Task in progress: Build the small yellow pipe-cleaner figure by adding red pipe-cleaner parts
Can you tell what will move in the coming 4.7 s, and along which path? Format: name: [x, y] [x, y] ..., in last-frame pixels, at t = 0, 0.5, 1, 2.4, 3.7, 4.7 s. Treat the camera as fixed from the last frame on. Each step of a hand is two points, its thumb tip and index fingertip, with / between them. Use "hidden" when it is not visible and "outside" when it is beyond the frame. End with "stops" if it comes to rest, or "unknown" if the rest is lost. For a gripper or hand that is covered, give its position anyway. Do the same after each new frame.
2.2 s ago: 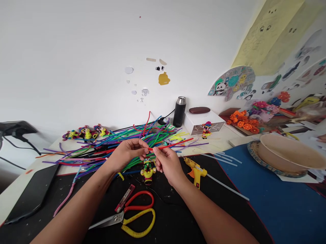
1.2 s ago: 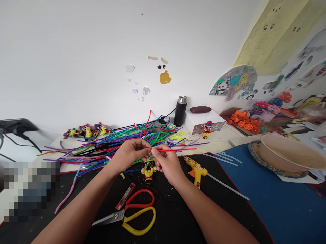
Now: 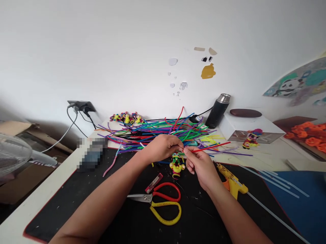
small yellow pipe-cleaner figure with green head: [177, 166] [177, 166] [177, 166] [180, 169] [183, 169] [187, 174]
red pipe cleaner: [206, 148] [206, 150] [215, 148] [210, 148] [214, 148] [214, 147]
left hand: [180, 147]/[184, 151] [178, 147]/[180, 151] [176, 145]/[172, 147] [184, 163]/[172, 167] [183, 159]/[177, 157] [191, 164]/[182, 166]
right hand: [184, 148]/[184, 152] [182, 148]/[183, 152] [190, 143]/[189, 148] [187, 145]/[187, 150] [194, 141]/[193, 146] [194, 142]/[192, 147]

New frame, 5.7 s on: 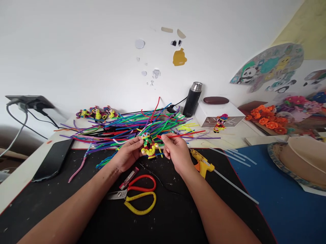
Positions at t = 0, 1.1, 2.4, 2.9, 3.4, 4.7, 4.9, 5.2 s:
small yellow pipe-cleaner figure with green head: [149, 148] [139, 142] [147, 152] stops
red pipe cleaner: [181, 135] [142, 165] [141, 171] stops
left hand: [146, 141]/[145, 141] [134, 135]/[135, 134] [144, 145]/[145, 143] [144, 143]/[144, 142] stops
right hand: [161, 133]/[163, 140] [148, 147]/[151, 153] [152, 148]/[154, 150] [152, 146]/[152, 149] stops

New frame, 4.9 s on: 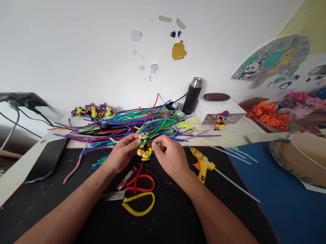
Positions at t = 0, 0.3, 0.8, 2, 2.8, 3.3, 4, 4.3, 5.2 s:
small yellow pipe-cleaner figure with green head: [145, 148] [145, 149] [146, 151] [147, 151] [144, 148] [144, 148] [143, 150] [129, 141] [131, 142]
red pipe cleaner: [140, 169] [139, 170] [140, 170] [140, 170] [139, 170] [139, 170] [137, 174] [143, 160] [133, 176]
left hand: [142, 140]/[141, 140] [143, 141]/[141, 141] [144, 142]/[144, 141] [145, 143]/[144, 142] [143, 140]/[142, 140] [142, 140]/[143, 140] [139, 141]/[143, 138] [126, 133]/[132, 131] [128, 134]/[135, 132]
right hand: [155, 144]/[154, 147] [153, 146]/[152, 148] [153, 146]/[153, 148] [154, 147]/[153, 149] [153, 144]/[150, 146] [153, 144]/[150, 146] [158, 136]/[156, 140] [155, 144]/[153, 147] [143, 167]/[142, 166]

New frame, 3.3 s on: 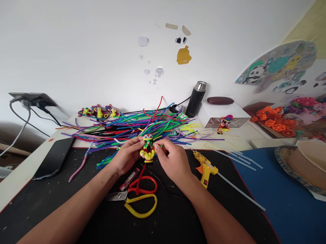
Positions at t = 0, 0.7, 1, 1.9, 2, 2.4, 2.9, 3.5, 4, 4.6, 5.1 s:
small yellow pipe-cleaner figure with green head: [148, 150] [146, 152] [133, 142] [135, 144] [135, 143] [139, 151] [124, 142] [142, 150] [141, 152] [139, 152] [145, 153]
red pipe cleaner: [142, 171] [141, 175] [146, 162] [136, 177] [136, 176] [138, 175] [154, 149] [158, 142] [157, 144] [156, 143] [157, 139]
left hand: [146, 142]/[146, 142] [143, 143]/[147, 140] [131, 134]/[136, 132] [133, 135]/[139, 133] [133, 135]/[139, 133] [137, 141]/[141, 139] [121, 132]/[130, 132] [140, 141]/[141, 140] [139, 143]/[142, 143] [138, 143]/[141, 142] [146, 144]/[146, 144]
right hand: [156, 145]/[154, 147] [161, 138]/[160, 142] [158, 146]/[156, 148] [146, 168]/[144, 168] [146, 168]/[145, 169] [146, 170]/[147, 170] [156, 152]/[157, 154] [162, 146]/[163, 149] [163, 147]/[162, 151] [163, 147]/[162, 151] [161, 145]/[163, 148]

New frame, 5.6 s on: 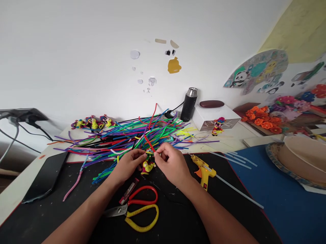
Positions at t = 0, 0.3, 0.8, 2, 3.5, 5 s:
red pipe cleaner: [152, 148] [152, 149] [150, 161] [156, 163] [162, 146] [165, 146]
left hand: [151, 155]/[148, 156] [151, 155]/[148, 155] [133, 147]/[136, 142] [134, 152]/[132, 154] [150, 158]/[145, 162] [150, 158]/[145, 162]
right hand: [156, 154]/[159, 158] [156, 156]/[158, 158] [151, 162]/[154, 164] [151, 156]/[154, 161] [153, 150]/[155, 156] [147, 157]/[149, 159]

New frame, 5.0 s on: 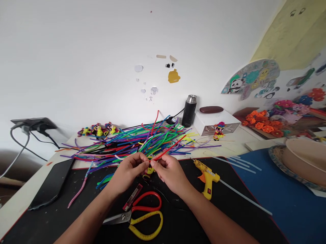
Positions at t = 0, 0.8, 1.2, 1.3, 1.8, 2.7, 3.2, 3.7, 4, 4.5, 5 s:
red pipe cleaner: [168, 150] [171, 149] [172, 150] [173, 150] [171, 152] [154, 161] [153, 162] [151, 163] [153, 189] [156, 197] [167, 199]
left hand: [153, 161]/[148, 166] [154, 164]/[152, 168] [152, 162]/[151, 163] [151, 163]/[151, 163] [148, 158]/[147, 162] [150, 161]/[147, 165] [153, 163]/[150, 166] [149, 159]/[145, 163] [148, 159]/[145, 163] [150, 163]/[149, 167] [148, 166]/[152, 171]
right hand: [150, 161]/[153, 163] [152, 161]/[157, 164] [152, 160]/[156, 163] [152, 161]/[156, 163] [151, 159]/[154, 164] [154, 163]/[151, 163] [154, 162]/[153, 165] [151, 166]/[150, 167] [151, 169]/[150, 170] [152, 172]/[151, 173] [154, 171]/[153, 173]

